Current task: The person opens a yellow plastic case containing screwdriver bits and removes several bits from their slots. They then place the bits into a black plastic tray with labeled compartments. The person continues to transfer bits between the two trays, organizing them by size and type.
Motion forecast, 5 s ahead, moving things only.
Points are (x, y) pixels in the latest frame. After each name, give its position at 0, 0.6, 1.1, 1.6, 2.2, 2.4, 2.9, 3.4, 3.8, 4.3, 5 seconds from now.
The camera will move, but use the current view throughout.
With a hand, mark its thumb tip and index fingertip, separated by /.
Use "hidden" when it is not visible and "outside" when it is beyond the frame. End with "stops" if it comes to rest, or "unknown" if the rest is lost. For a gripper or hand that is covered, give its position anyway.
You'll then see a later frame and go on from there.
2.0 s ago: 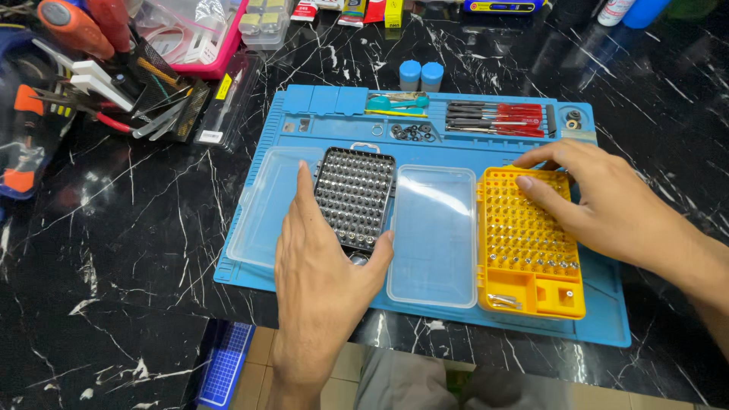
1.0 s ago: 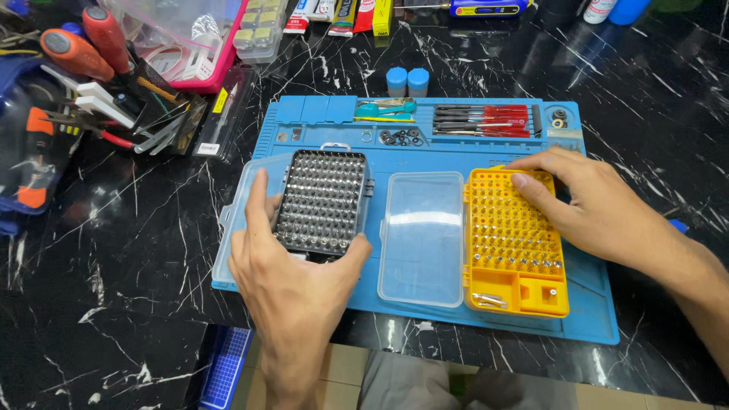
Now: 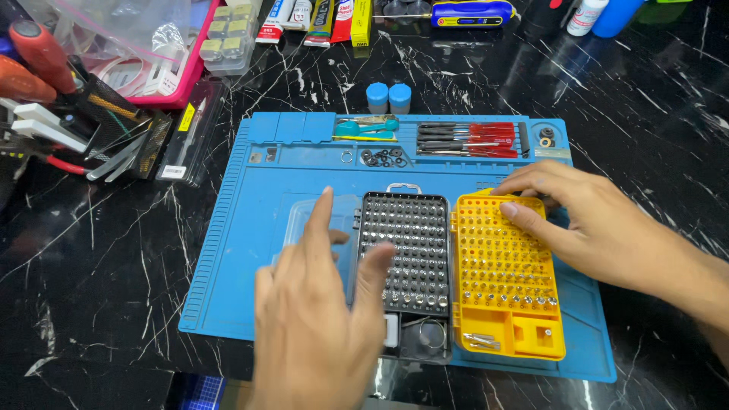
left hand: (383, 249)/(326, 193) (377, 188)/(386, 188) (366, 200)/(379, 197) (368, 203)/(381, 203) (371, 201)/(380, 205) (371, 199)/(385, 195) stops
right hand: (507, 211)/(495, 197) (483, 177)/(451, 195) (508, 193)/(470, 215) (531, 184)/(497, 213) (545, 191)/(513, 222) (539, 190)/(514, 216) (518, 202)/(493, 219) (491, 205)/(449, 216) (491, 205)/(444, 219) stops

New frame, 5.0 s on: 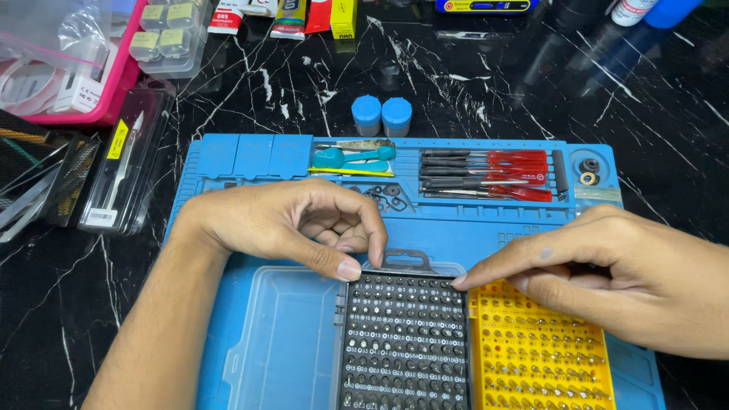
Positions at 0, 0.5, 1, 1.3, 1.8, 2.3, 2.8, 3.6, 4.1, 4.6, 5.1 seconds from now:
black screwdriver bit case with clear lid: (406, 367) (407, 365) (408, 360) (410, 358) (409, 347) (406, 354) (408, 371) (404, 372) (405, 369) stops
right hand: (516, 282)/(456, 296) (519, 278)/(457, 291) (519, 274)/(460, 280) (514, 276)/(453, 276) (501, 334)/(425, 307) (446, 360)/(548, 324) (484, 339)/(416, 347) (481, 379)/(445, 381) (469, 388)/(442, 379) (461, 393)/(444, 389) (508, 355)/(481, 339)

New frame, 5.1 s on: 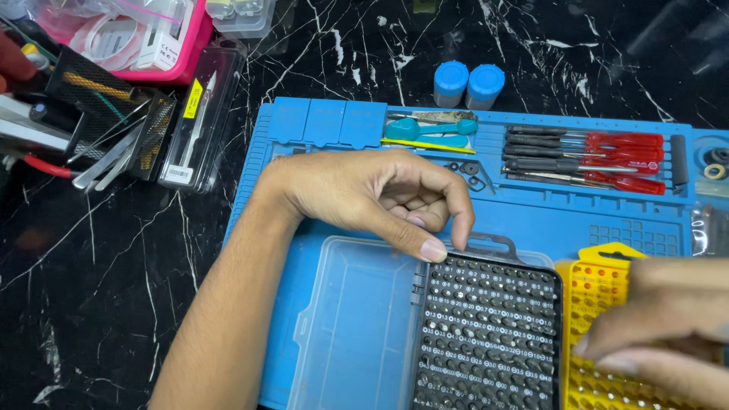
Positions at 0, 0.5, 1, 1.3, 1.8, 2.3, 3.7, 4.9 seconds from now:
black screwdriver bit case with clear lid: (486, 358) (485, 380) stops
left hand: (440, 257)/(459, 249) (435, 350)/(437, 342) (433, 383)/(423, 370) (431, 383)/(422, 380) (416, 383)/(428, 387) (422, 373)/(435, 384) (462, 389)/(451, 387) (451, 378)/(436, 385)
right hand: (598, 360)/(566, 339) (630, 270)/(608, 253) (585, 284)/(562, 268) (582, 275)/(566, 257) (582, 275)/(566, 262) (583, 277)/(568, 266) (583, 274)/(564, 259) unknown

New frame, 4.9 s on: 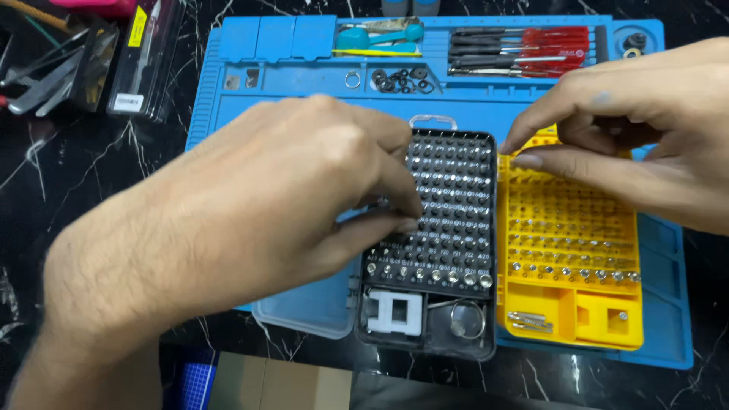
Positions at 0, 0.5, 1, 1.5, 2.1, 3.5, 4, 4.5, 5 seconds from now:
small metal screwdriver bit: hidden hidden hidden hidden (425, 214) (432, 183) (440, 147) (411, 197) hidden
left hand: (398, 221)/(386, 234) (377, 206)/(387, 211) (382, 208)/(408, 221) (391, 213)/(399, 227) (387, 203)/(400, 213) (379, 200)/(380, 203) (455, 175)/(434, 176) (358, 137)/(377, 130) (362, 156)/(376, 164)

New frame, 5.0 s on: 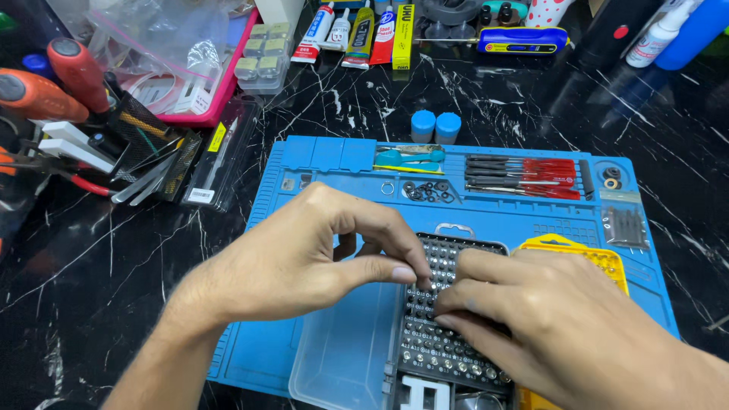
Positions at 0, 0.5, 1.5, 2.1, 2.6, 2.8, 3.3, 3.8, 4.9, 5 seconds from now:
left hand: (415, 276)/(424, 281) (433, 299)/(439, 297) (428, 315)/(440, 322) (425, 319)/(438, 322) (434, 307)/(429, 306) (435, 308)/(432, 309) (446, 323)/(428, 305) (461, 319)/(450, 310) (546, 282)/(549, 263) (538, 257)/(542, 254)
right hand: (445, 323)/(442, 317) (466, 320)/(457, 306) (490, 304)/(476, 295) (481, 307)/(473, 301) (486, 315)/(467, 312) (490, 321)/(471, 316) (506, 324)/(483, 323) (524, 322)/(503, 315) (601, 275)/(589, 256) (592, 273)/(578, 258)

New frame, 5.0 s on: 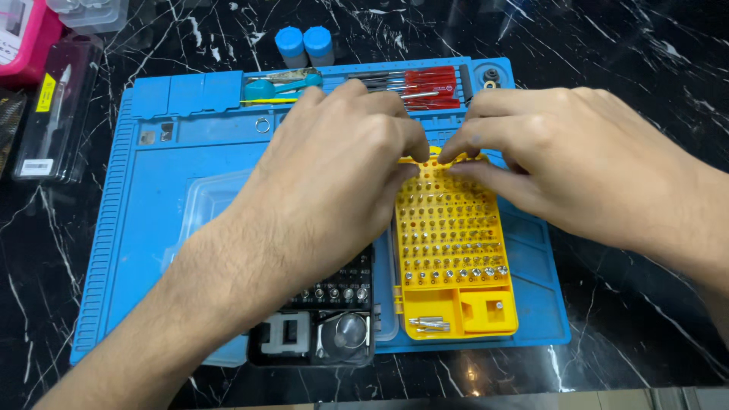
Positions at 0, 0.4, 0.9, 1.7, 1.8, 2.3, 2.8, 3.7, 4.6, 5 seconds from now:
left hand: (405, 165)/(413, 161) (400, 162)/(399, 180) (378, 168)/(399, 177) (424, 102)/(414, 119) (422, 102)/(401, 150) (422, 166)/(423, 158) (417, 167)/(424, 168) (425, 160)/(433, 159) (437, 163)/(430, 171) (429, 159)/(427, 158)
right hand: (466, 174)/(455, 162) (454, 168)/(464, 171) (474, 157)/(459, 156) (468, 161)/(461, 153) (472, 162)/(463, 154) (487, 163)/(471, 155) (499, 163)/(480, 151) (474, 159)/(462, 152) (465, 152)/(466, 143) (477, 155)/(474, 150)

